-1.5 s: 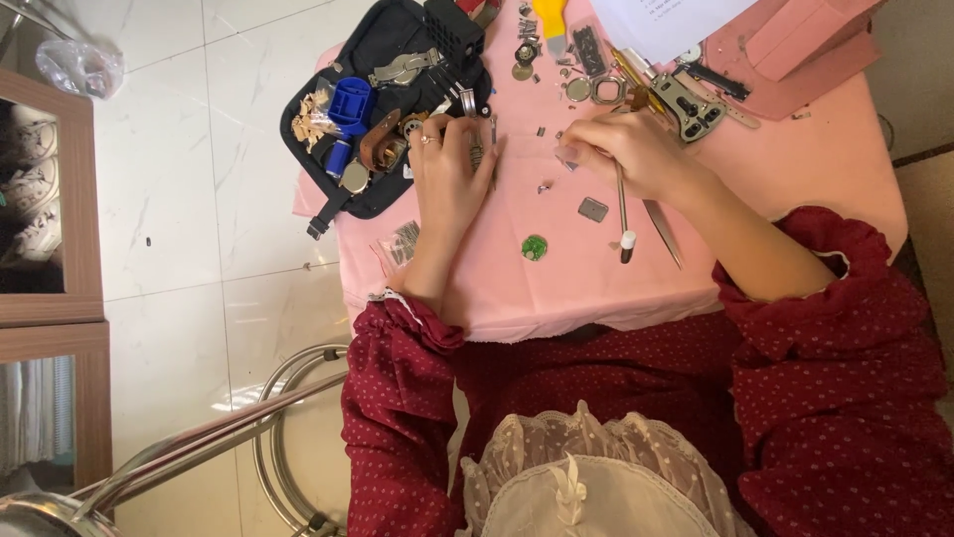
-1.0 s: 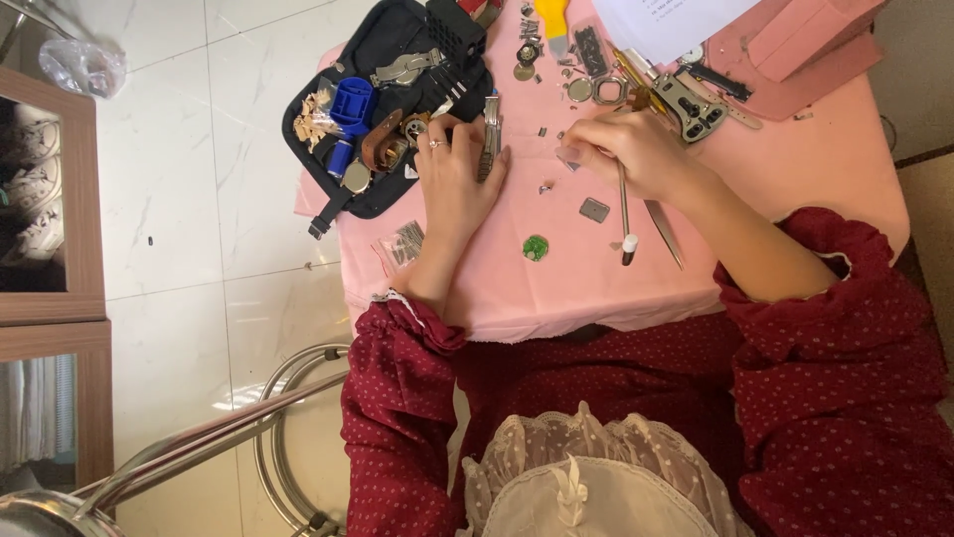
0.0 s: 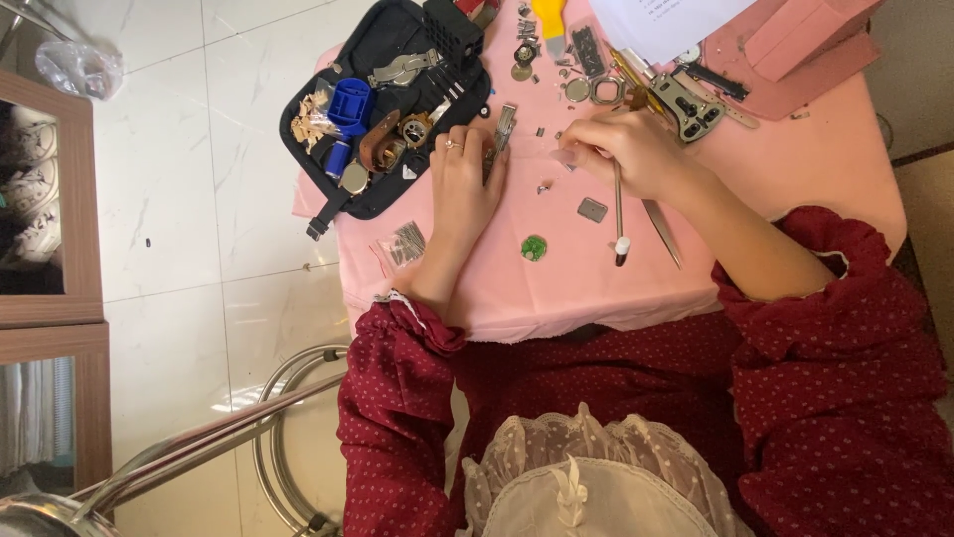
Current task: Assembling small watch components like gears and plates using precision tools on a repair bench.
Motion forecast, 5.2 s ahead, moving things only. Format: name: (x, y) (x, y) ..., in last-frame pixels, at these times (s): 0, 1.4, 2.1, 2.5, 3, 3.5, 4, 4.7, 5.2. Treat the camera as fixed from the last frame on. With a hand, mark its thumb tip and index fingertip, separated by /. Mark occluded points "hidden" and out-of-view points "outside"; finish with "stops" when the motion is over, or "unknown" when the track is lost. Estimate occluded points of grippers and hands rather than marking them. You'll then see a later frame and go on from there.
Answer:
small watchmaker's hammer with white tip: (619, 204) (615, 206) (615, 206) (649, 183) (631, 199) (630, 200) stops
left hand: (504, 156)/(489, 151) (513, 157)/(505, 154) (544, 176)/(545, 166) (536, 179)/(537, 162) (557, 186)/(548, 183) (559, 195)/(532, 190) (557, 194)/(547, 189) (554, 191)/(551, 190) (554, 186)/(542, 185)
right hand: (563, 151)/(571, 153) (558, 154)/(563, 152) (549, 151)/(537, 146) (585, 104)/(576, 125) (567, 125)/(575, 148) (567, 129)/(573, 138) (567, 132)/(571, 138) (564, 132)/(572, 141) (558, 135)/(575, 144)

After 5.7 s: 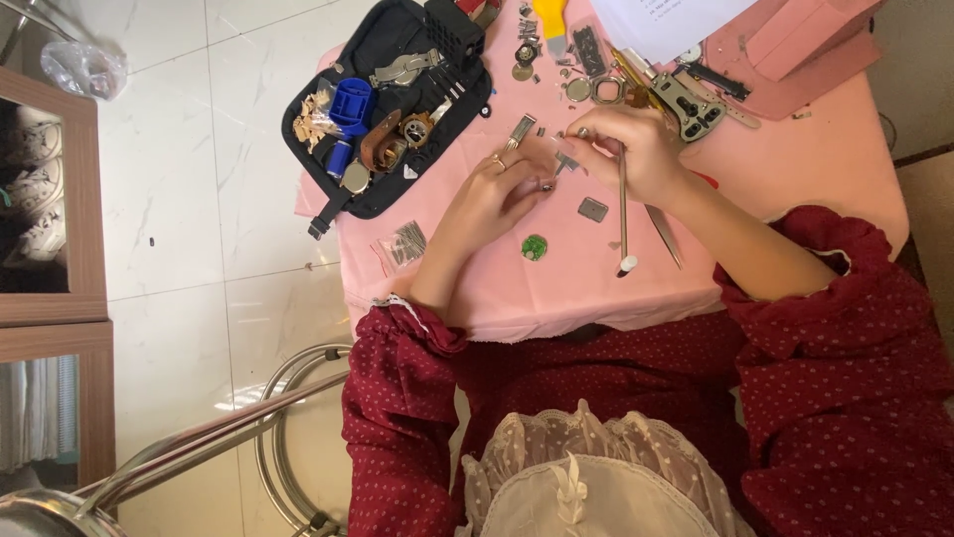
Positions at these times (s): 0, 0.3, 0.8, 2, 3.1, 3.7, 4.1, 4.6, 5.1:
small watchmaker's hammer with white tip: (623, 207) (622, 207) (619, 212) (596, 234) (587, 231) (596, 224) (605, 216) stops
right hand: (564, 137)/(568, 141) (561, 138)/(568, 143) (560, 145)/(565, 149) (543, 176)/(544, 175) (539, 169)/(543, 167) (549, 160)/(551, 156) (557, 146)/(555, 146) stops

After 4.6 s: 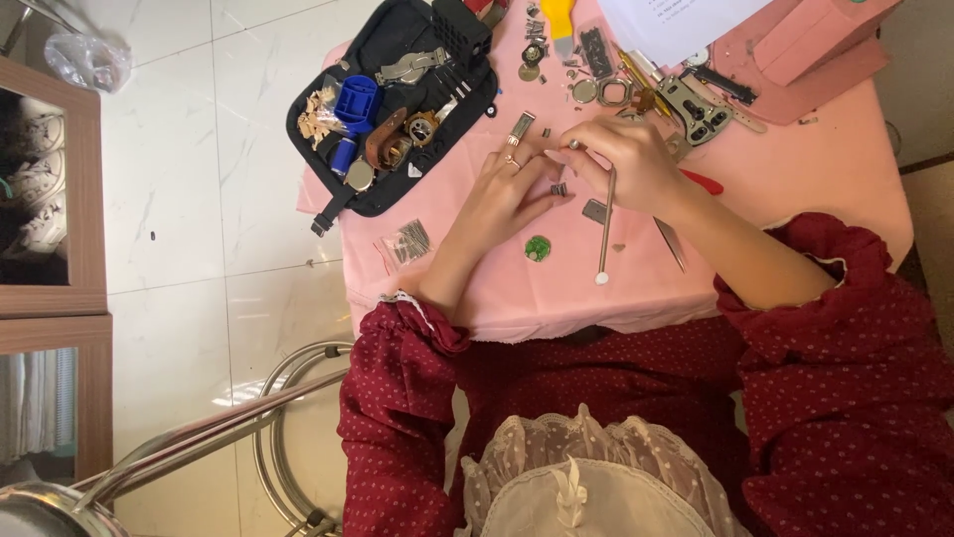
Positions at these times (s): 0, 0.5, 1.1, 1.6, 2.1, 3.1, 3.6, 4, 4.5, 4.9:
left hand: (564, 202)/(555, 178) (553, 179)/(557, 173) (557, 190)/(555, 179) (550, 196)/(545, 187) stops

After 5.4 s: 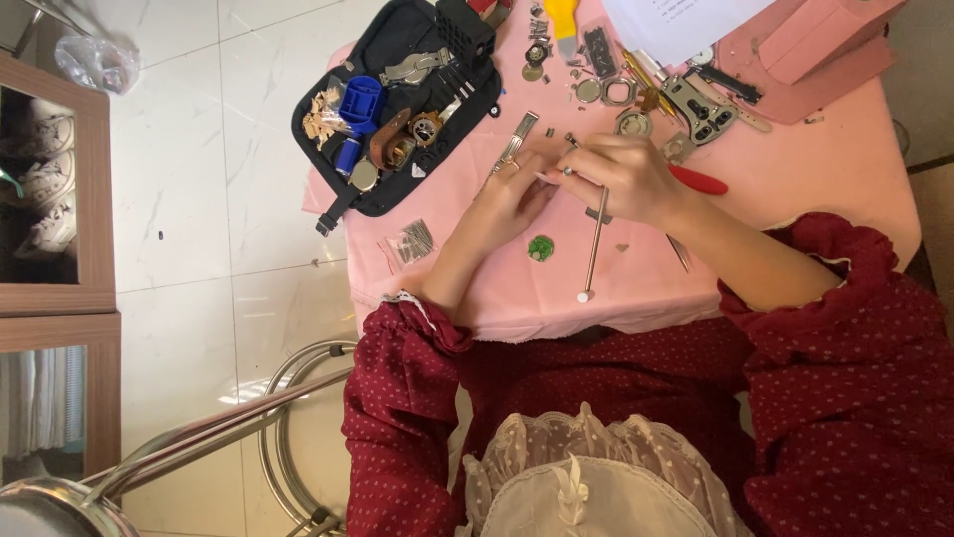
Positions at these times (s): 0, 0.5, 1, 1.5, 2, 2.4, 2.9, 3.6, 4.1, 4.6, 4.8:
small watchmaker's hammer with white tip: (596, 234) (591, 232) (589, 232) (585, 230) (587, 230) (592, 220) (596, 239) (596, 247) (595, 232) (615, 205) (625, 158)
right hand: (558, 164)/(564, 169) (554, 163)/(561, 166) (555, 158)/(560, 165) (549, 159)/(559, 165) (550, 159)/(558, 164) (552, 151)/(563, 155) (557, 167)/(558, 171) (551, 181)/(559, 182) (550, 166)/(560, 167) (561, 156)/(557, 131) (585, 130)/(598, 115)

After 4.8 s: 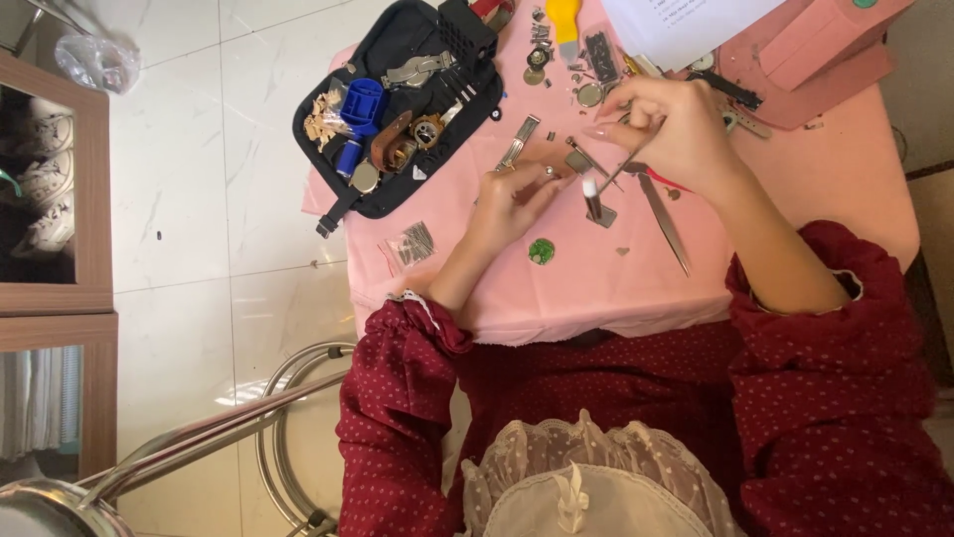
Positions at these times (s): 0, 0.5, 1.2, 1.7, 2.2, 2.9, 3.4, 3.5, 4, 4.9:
small watchmaker's hammer with white tip: (626, 163) (611, 123) (624, 124) (610, 127) (619, 122) (595, 126) (598, 133) (603, 137) (611, 141) (620, 138)
left hand: (562, 183)/(558, 188) (563, 183)/(559, 185) (564, 185)/(565, 180) (562, 182)/(567, 177) (563, 182)/(562, 185) (564, 182)/(570, 176) (566, 181)/(568, 169) (567, 180)/(573, 165) (564, 183)/(555, 194) (567, 187)/(565, 184)
right hand: (587, 134)/(600, 120) (617, 94)/(630, 127) (614, 97)/(653, 119) (612, 97)/(647, 120) (626, 90)/(647, 115) (579, 144)/(616, 129) (599, 113)/(628, 135) (600, 105)/(644, 132) (627, 79)/(666, 127) (628, 77)/(667, 121)

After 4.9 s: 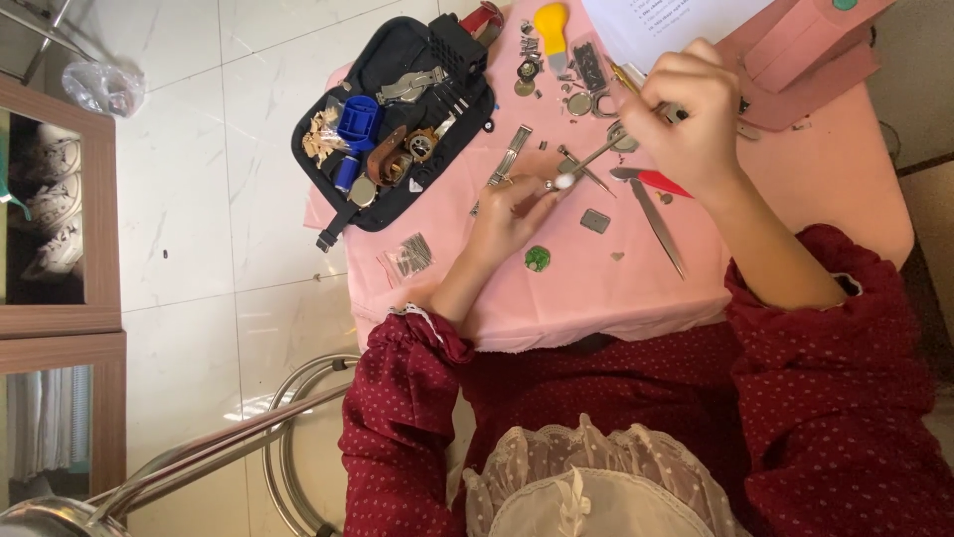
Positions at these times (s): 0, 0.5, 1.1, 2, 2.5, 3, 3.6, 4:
small watchmaker's hammer with white tip: (607, 146) (607, 136) (601, 139) (605, 139) (599, 134) (609, 128) (598, 135) (595, 128)
right hand: (612, 88)/(651, 129) (609, 82)/(652, 117) (604, 72)/(654, 114) (613, 79)/(656, 120) (611, 73)/(656, 115) (621, 72)/(656, 115) (619, 69)/(660, 111) (613, 58)/(650, 103)

